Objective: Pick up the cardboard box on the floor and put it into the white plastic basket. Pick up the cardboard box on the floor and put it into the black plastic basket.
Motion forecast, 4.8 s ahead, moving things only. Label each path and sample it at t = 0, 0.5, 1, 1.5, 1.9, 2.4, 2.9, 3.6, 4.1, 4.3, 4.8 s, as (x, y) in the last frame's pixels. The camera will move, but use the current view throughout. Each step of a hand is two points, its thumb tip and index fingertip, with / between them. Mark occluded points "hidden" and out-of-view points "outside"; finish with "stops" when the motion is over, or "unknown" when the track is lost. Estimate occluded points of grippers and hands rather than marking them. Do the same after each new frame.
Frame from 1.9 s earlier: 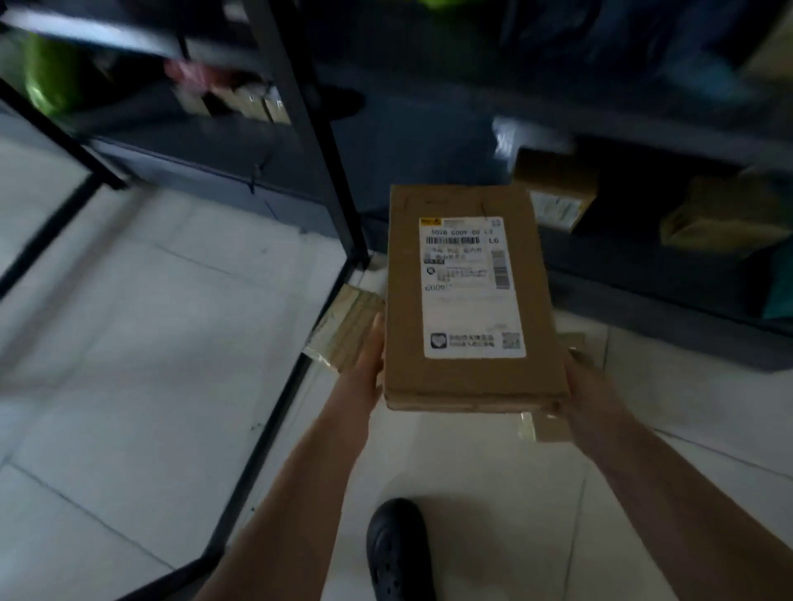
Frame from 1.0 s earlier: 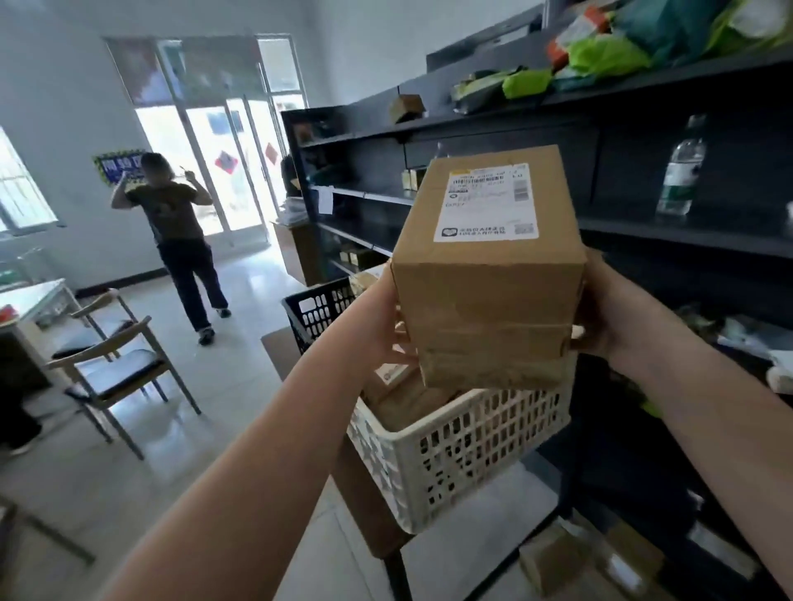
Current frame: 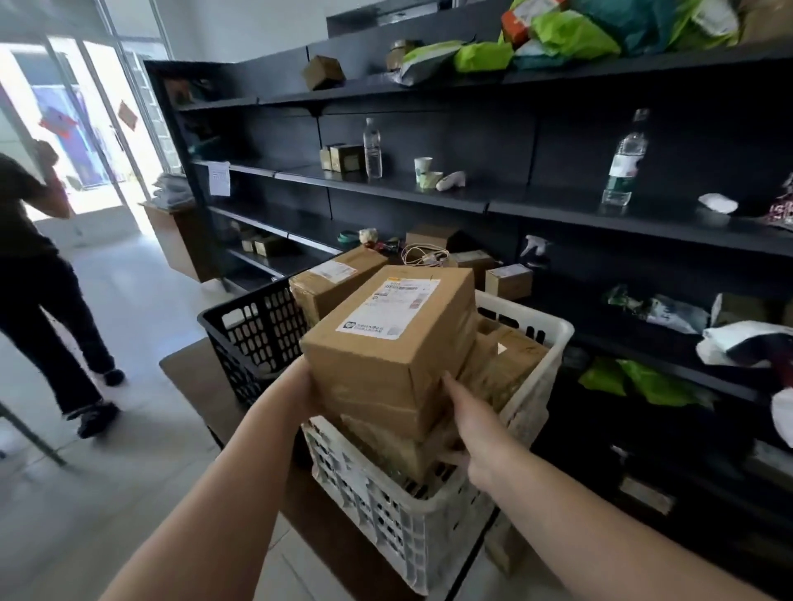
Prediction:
large cardboard box with white label: (390, 337) (400, 386) stops
flat taped cardboard box: (396, 444) (444, 445) (444, 445) hidden hidden hidden hidden hidden hidden hidden hidden
small flat cardboard box with white label: (506, 543) (506, 543) (506, 543) (506, 543) (516, 533) (523, 547) (526, 550) (557, 573) (577, 599) (578, 599) outside
left hand: (342, 347)/(358, 357) (377, 356)/(377, 347) (637, 512)/(626, 483) (564, 542)/(558, 528) (515, 530)/(512, 518) (535, 577)/(531, 561) (524, 559)/(507, 537) (540, 583)/(533, 571) outside/(552, 588) outside/(555, 588) outside/(559, 598)
right hand: (440, 368)/(437, 381) (474, 399)/(476, 383) (683, 497)/(664, 472) (621, 553)/(615, 542) (566, 574)/(564, 566) (548, 571)/(558, 556) (542, 574)/(549, 559) (569, 590)/(575, 586) (587, 581)/(600, 572) (569, 526)/(576, 501) (582, 526)/(602, 501)

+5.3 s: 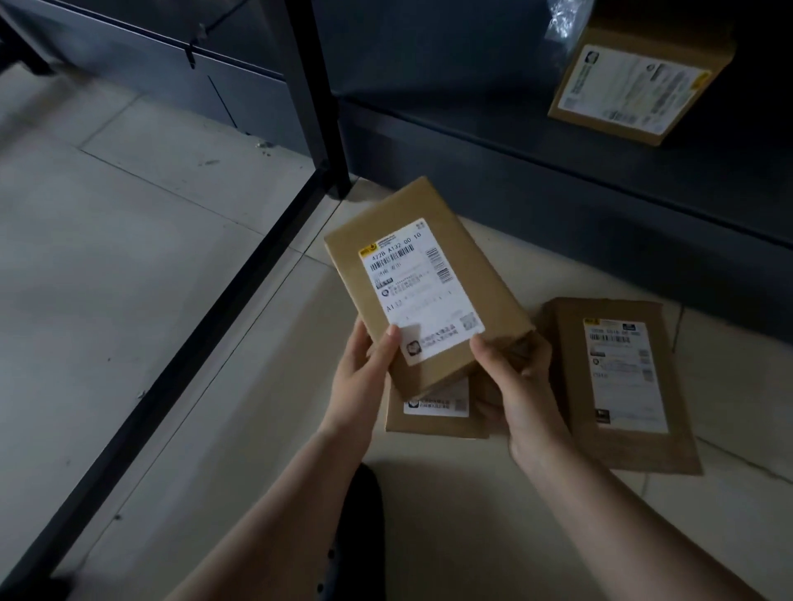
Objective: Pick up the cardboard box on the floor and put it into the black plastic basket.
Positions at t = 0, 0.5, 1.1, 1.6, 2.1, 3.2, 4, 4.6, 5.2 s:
small flat cardboard box with white label: (436, 406) (436, 406) (536, 347) hidden hidden hidden hidden hidden hidden
cardboard box with A132 label: (424, 285) (431, 307) (474, 153) hidden hidden hidden hidden hidden hidden
left hand: (401, 332)/(403, 306) (355, 341)/(378, 343) (379, 300)/(396, 229) unknown
right hand: (459, 344)/(503, 316) (526, 312)/(494, 325) (711, 102)/(676, 59) unknown

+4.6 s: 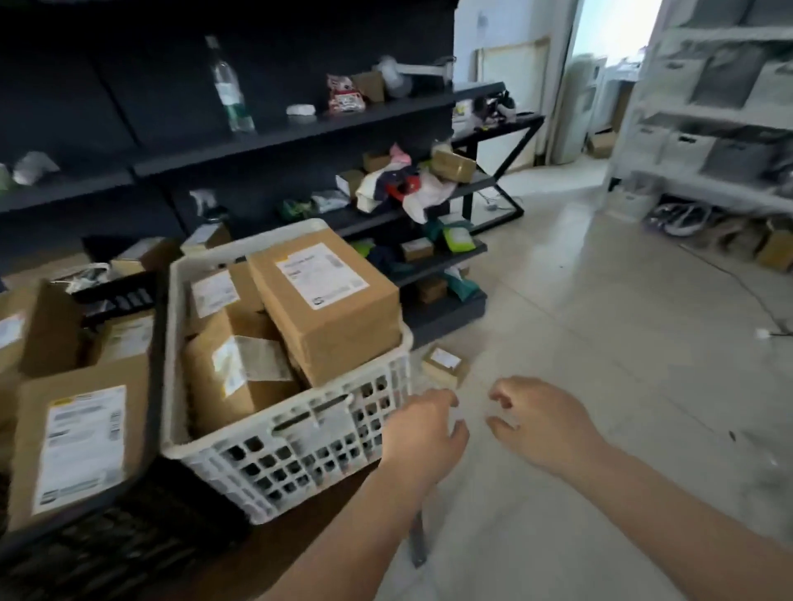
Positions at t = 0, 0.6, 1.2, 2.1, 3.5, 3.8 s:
cardboard box with black-marked white label: (445, 364) (445, 364) (445, 364) (455, 345) (342, 276) outside
left hand: (462, 411)/(457, 393) (489, 310)/(481, 310) (450, 325)/(449, 322) (453, 345)/(446, 351) (474, 260)/(473, 239) outside
right hand: (482, 411)/(484, 391) (520, 300)/(517, 293) (476, 303)/(476, 305) (460, 329)/(461, 329) (541, 192)/(440, 150) (166, 358)/(137, 261)

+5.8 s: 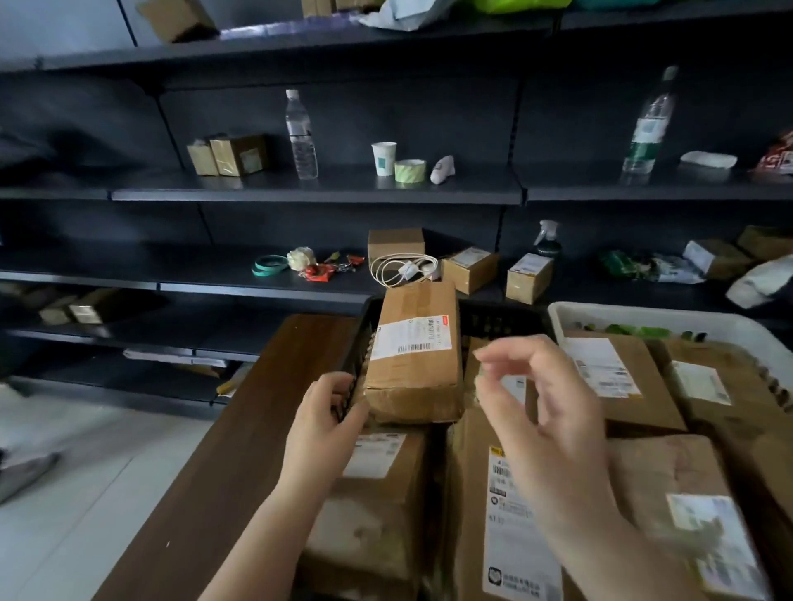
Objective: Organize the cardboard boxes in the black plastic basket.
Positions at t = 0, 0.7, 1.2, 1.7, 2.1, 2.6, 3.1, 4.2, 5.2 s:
cardboard box with A132 label: (508, 508) (508, 508) (508, 508) (508, 508) (516, 519) (507, 480) (402, 283) (386, 299) (406, 304)
worn cardboard box with red-cornered label: (415, 349) (398, 297) (391, 345) (383, 395) stops
small cardboard box with yellow-stained label: (502, 378) (502, 378) (502, 378) (502, 378) (502, 378) (502, 378) (502, 378) (479, 366) (482, 402)
left hand: (369, 399)/(359, 374) (371, 339)/(364, 323) (368, 371)/(362, 375) (453, 386)/(448, 370) (509, 482)/(448, 445) (501, 444)/(455, 404) (384, 246)/(390, 265) (370, 330)/(369, 305) (340, 446)/(331, 395)
right hand: (485, 386)/(477, 368) (393, 338)/(422, 313) (394, 377)/(426, 360) (485, 424)/(515, 395) (493, 486)/(547, 462) (480, 491)/(528, 439) (407, 299)/(423, 257) (493, 372)/(506, 364) (451, 434)/(461, 435)

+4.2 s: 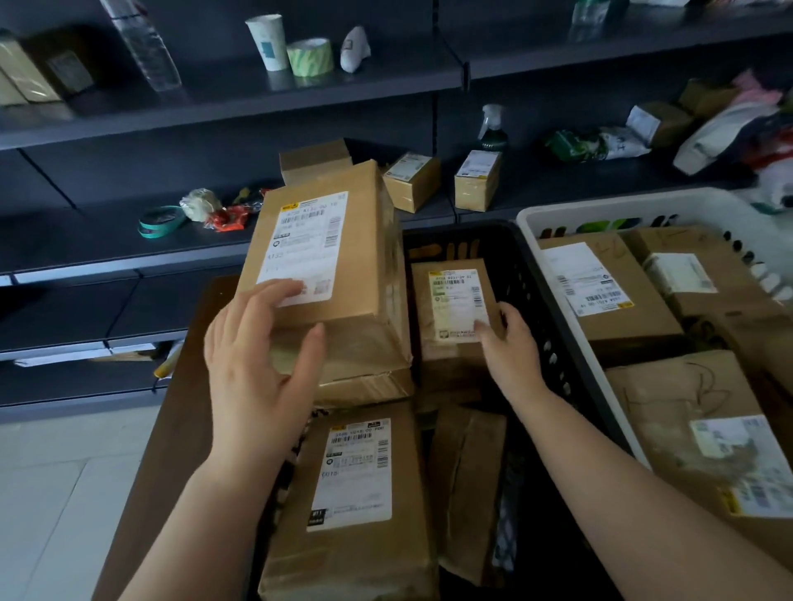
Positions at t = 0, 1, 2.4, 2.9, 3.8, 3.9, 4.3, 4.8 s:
small flat cardboard box with white label: (473, 493) (473, 493) (473, 481) (482, 491) (481, 507) (481, 506) (484, 501) (484, 510)
cardboard box with A132 label: (325, 266) (347, 270) stops
cardboard box with black-marked white label: (353, 502) (360, 504) (372, 512) stops
small cardboard box with yellow-stained label: (456, 310) (465, 347) (465, 347) (465, 347) (465, 347) (465, 347) (465, 347) (466, 331)
left hand: (313, 325)/(301, 284) (312, 461)/(282, 402) (442, 505)/(430, 469) (455, 501)/(455, 475) (508, 507)/(433, 445) (500, 505)/(431, 441) (442, 508)/(433, 466) (453, 401)/(461, 382)
right hand: (474, 315)/(485, 299) (435, 387)/(443, 380) (457, 472)/(483, 424) (469, 509)/(487, 470) (485, 449)/(498, 444) (485, 441)/(496, 457) (490, 509)/(496, 424) (468, 360)/(488, 334)

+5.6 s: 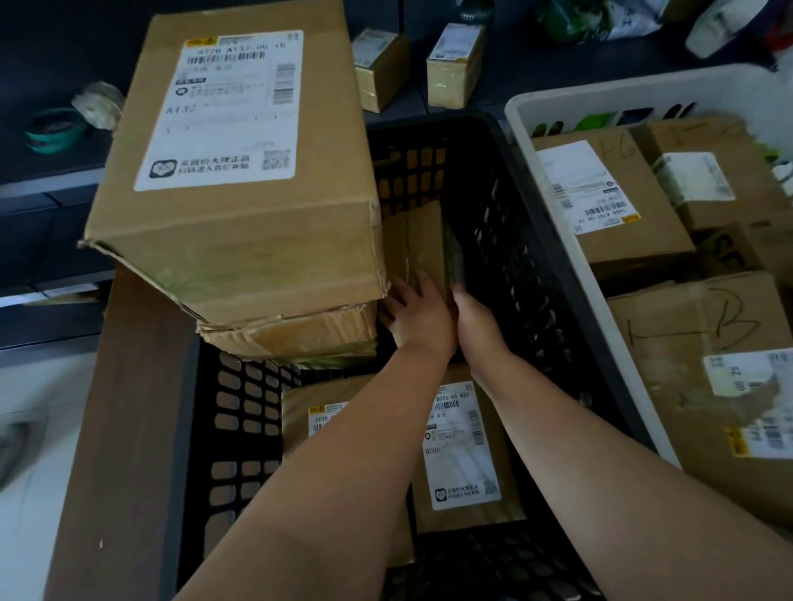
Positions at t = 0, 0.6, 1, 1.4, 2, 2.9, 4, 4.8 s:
cardboard box with A132 label: (242, 161) (242, 161) (242, 161) (242, 161) (242, 161) (285, 58) (426, 249) (331, 395)
worn cardboard box with red-cornered label: (291, 335) (291, 335) (291, 335) (291, 335) (291, 335) (291, 335) (291, 335) (236, 510)
small cardboard box with yellow-stained label: (419, 254) (424, 244) (446, 249) (434, 318) (428, 287) (405, 397) hidden hidden
left hand: (438, 312)/(411, 267) (439, 270)/(409, 249) (417, 247)/(391, 246) (411, 321)/(384, 295) (427, 348)/(408, 310) (220, 151)/(88, 36) (355, 355)/(381, 312) (165, 517)/(180, 463)
right hand: (451, 284)/(436, 295) (448, 275)/(452, 292) (455, 236)/(503, 228) (455, 307)/(483, 270) (442, 300)/(469, 286) (342, 99)/outside (409, 291)/(432, 211) (255, 512)/(302, 408)

